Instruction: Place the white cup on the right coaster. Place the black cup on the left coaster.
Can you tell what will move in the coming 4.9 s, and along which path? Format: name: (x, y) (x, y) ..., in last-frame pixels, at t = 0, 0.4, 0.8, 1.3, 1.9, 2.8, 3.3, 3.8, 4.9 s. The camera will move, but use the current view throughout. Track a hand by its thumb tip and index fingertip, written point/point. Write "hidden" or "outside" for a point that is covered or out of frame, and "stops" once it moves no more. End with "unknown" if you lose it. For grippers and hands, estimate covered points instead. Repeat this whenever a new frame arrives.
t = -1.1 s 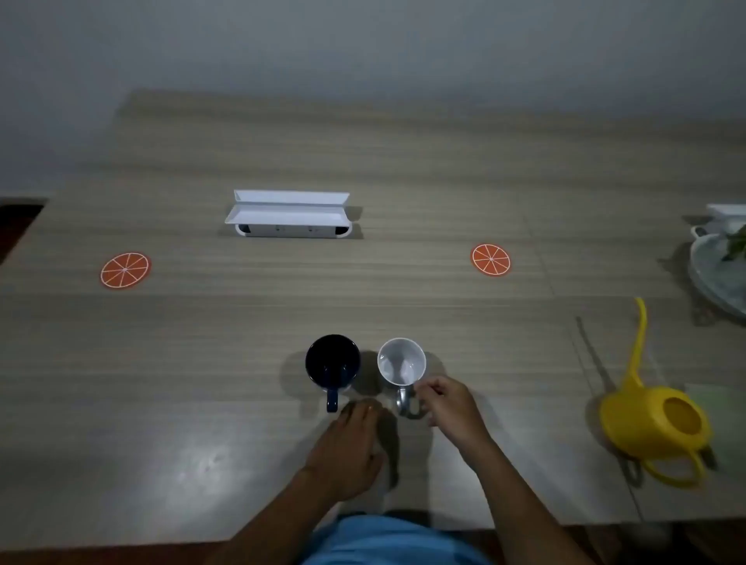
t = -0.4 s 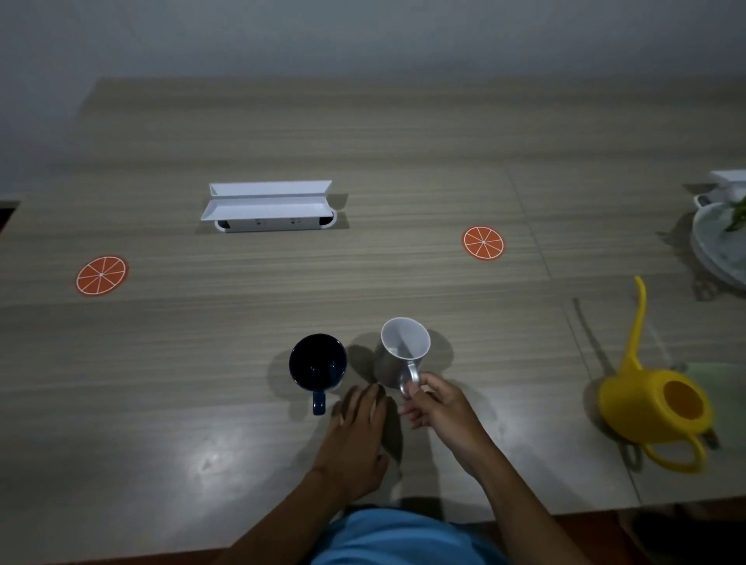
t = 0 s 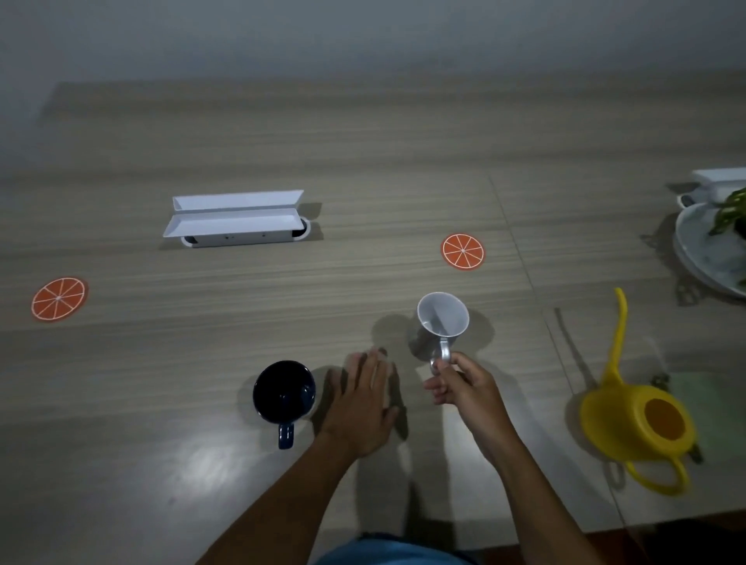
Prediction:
white cup: (439, 326) (475, 277) (483, 234) (476, 228) (475, 233) stops
black cup: (284, 394) (284, 394) (284, 394) (284, 394) (284, 394) (284, 394) (284, 394) (287, 393) (92, 381)
left hand: (399, 405)/(384, 355) (420, 343)/(385, 299) (418, 345)/(384, 304) (418, 344)/(384, 305) (418, 345)/(383, 306) (388, 409)/(376, 369) (303, 479)/(314, 438) (278, 447)/(281, 447) (72, 417)/(73, 429)
right hand: (439, 363)/(431, 368) (471, 310)/(460, 312) (482, 263)/(474, 265) (478, 252)/(468, 255) (476, 257)/(467, 259) (438, 367)/(431, 359) (362, 443)/(380, 394) (361, 442)/(378, 396) (158, 452)/(190, 385)

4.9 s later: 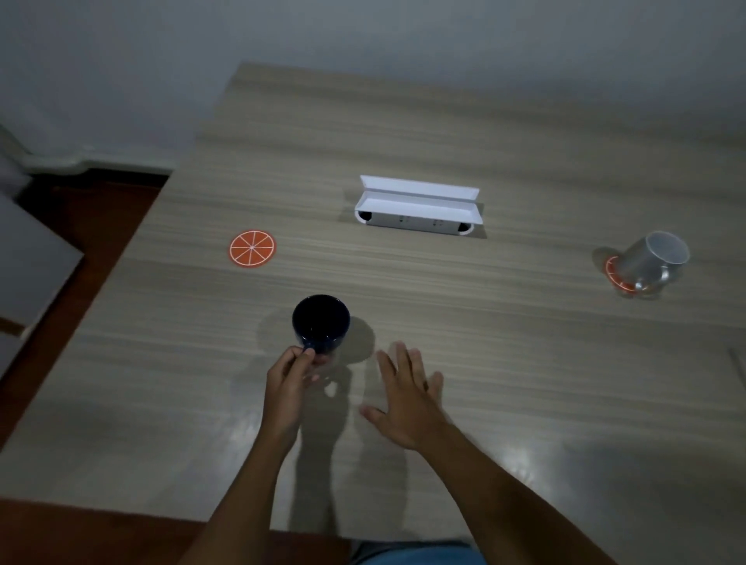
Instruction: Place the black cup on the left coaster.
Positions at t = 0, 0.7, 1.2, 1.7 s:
black cup: (321, 325) (256, 264) (241, 227) (240, 221)
left hand: (312, 353)/(319, 364) (258, 289)/(259, 289) (244, 252)/(246, 251) (244, 248)/(246, 243)

